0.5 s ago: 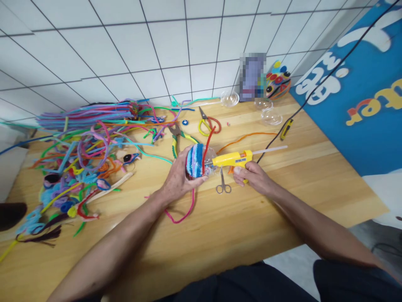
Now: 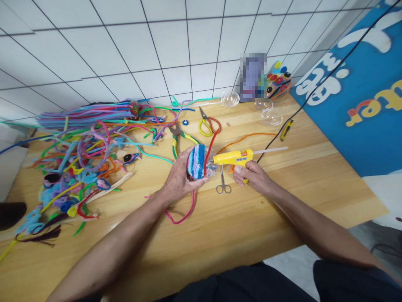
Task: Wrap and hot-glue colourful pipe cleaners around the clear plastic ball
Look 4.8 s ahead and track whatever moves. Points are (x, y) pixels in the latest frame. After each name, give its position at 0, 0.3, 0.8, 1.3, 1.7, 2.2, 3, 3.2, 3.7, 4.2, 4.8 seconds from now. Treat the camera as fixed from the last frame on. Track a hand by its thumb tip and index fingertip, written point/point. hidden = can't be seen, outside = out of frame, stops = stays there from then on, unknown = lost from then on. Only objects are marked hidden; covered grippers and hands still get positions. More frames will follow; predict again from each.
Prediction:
yellow hot glue gun: (235, 158) (236, 157) (238, 155) (239, 153) (239, 153) (241, 152) (243, 154) (242, 160) (240, 162) (238, 161) (237, 161)
right hand: (234, 167)/(239, 179) (235, 166)/(238, 176) (236, 163)/(247, 171) (236, 161)/(251, 168) (236, 161)/(248, 168) (238, 160)/(249, 168) (242, 163)/(250, 173) (241, 168)/(243, 177) (239, 171)/(242, 179) (235, 171)/(243, 183) (234, 169)/(241, 182)

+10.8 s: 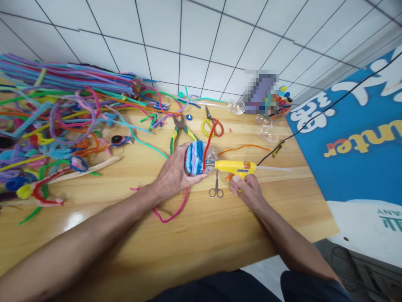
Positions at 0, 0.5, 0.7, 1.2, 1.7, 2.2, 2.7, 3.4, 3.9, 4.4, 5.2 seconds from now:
yellow hot glue gun: (237, 168) (236, 167) (236, 167) (236, 167) (236, 167) (239, 166) (243, 166) (242, 167) (240, 166) (239, 164) (234, 190)
right hand: (232, 175)/(236, 188) (232, 175)/(236, 188) (232, 175)/(236, 188) (232, 175)/(236, 188) (233, 174)/(238, 187) (237, 174)/(240, 186) (238, 173)/(237, 183) (237, 175)/(241, 188) (236, 174)/(240, 187) (239, 172)/(241, 183) (231, 188)/(227, 178)

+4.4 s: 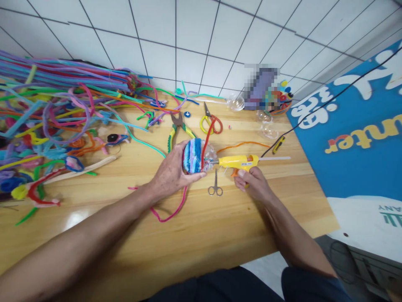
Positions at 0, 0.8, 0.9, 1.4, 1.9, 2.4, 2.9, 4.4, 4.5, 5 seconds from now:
yellow hot glue gun: (239, 162) (234, 188) (231, 188) (224, 187) (223, 187) (220, 188) (219, 189) (223, 188) stops
right hand: (238, 170)/(241, 180) (230, 186)/(226, 175) (228, 187)/(224, 175) (223, 186)/(220, 171) (222, 189)/(218, 177) (217, 190)/(216, 181) (218, 188)/(216, 181) stops

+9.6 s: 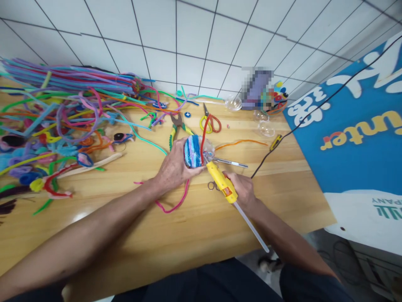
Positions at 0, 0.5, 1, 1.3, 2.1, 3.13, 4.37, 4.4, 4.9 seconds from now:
yellow hot glue gun: (223, 182) (223, 182) (223, 177) (223, 178) (222, 179) (226, 178) (233, 176) stops

